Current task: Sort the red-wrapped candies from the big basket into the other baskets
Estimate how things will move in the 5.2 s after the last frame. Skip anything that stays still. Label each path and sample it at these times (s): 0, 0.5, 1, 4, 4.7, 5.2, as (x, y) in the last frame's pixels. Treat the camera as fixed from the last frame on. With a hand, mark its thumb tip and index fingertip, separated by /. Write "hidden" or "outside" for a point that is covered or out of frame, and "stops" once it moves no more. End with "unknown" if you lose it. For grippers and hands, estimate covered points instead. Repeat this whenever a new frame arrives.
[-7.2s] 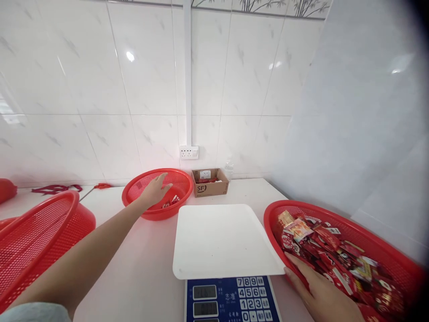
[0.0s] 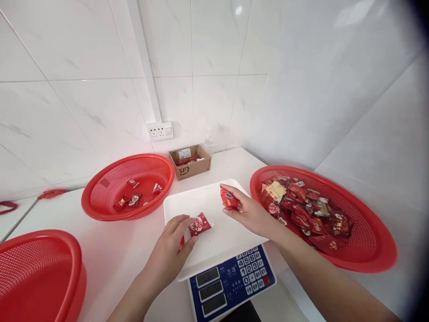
red candy with round white logo: (198, 224) (198, 224) (196, 220) (199, 221) (196, 216) (193, 213)
red candy with dark round logo: (229, 199) (227, 223) (225, 226) hidden hidden hidden
small red candy with yellow lettering: hidden hidden hidden (191, 238) (182, 233) (178, 236)
left hand: (192, 235)/(196, 222) (198, 231)/(200, 212) (197, 223)/(197, 206) (191, 226)/(187, 216) (190, 220)/(185, 210) (183, 227)/(179, 213)
right hand: (225, 208)/(219, 186) (231, 232)/(215, 209) (223, 240)/(213, 211) (311, 187)/(303, 184) (297, 225)/(285, 207) (302, 195)/(295, 192)

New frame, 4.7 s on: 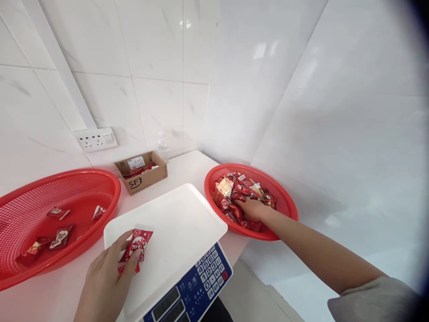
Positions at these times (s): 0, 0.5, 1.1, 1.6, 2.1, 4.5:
red candy with dark round logo: hidden hidden (181, 214) (166, 231) stops
small red candy with yellow lettering: (129, 267) (124, 272) (129, 273) (130, 271) (130, 270) (141, 256)
flat red rectangular packet: hidden (243, 196) (163, 261) stops
left hand: (138, 247)/(134, 234) (130, 258)/(126, 241) (139, 269)/(137, 244) (163, 272)/(161, 240) (131, 272)/(142, 258) (100, 299)/(89, 277)
right hand: (244, 215)/(235, 201) (242, 190)/(238, 188) (178, 222)/(166, 212) (174, 237)/(160, 230) (180, 251)/(168, 247) (234, 197)/(234, 201)

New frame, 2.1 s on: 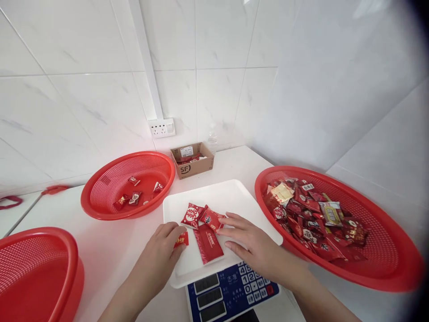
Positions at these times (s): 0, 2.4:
small red candy with yellow lettering: (180, 240) (187, 232)
left hand: (182, 242)/(190, 234) (161, 251)/(154, 232)
right hand: (227, 242)/(214, 234) (302, 207)/(299, 211)

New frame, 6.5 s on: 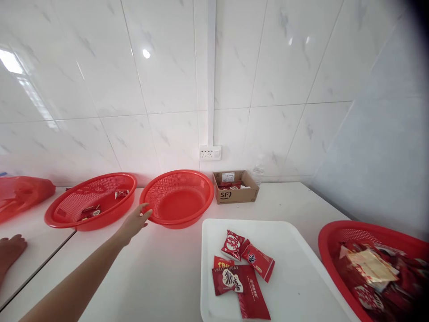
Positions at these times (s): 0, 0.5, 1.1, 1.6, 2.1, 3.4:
red candy with dark round logo: (258, 260) (258, 260) (258, 260) (258, 260) (258, 260) (239, 212)
small red candy with yellow lettering: (224, 264) (224, 264) (224, 264) (224, 264) (225, 266) (234, 250)
flat red rectangular packet: (252, 292) (252, 292) (252, 292) (252, 292) (252, 292) (237, 222)
left hand: (152, 207)/(149, 204) (253, 298)/(251, 245) (256, 269)/(250, 255) (209, 200)/(207, 194) (226, 270)/(228, 266) (250, 217)/(241, 212)

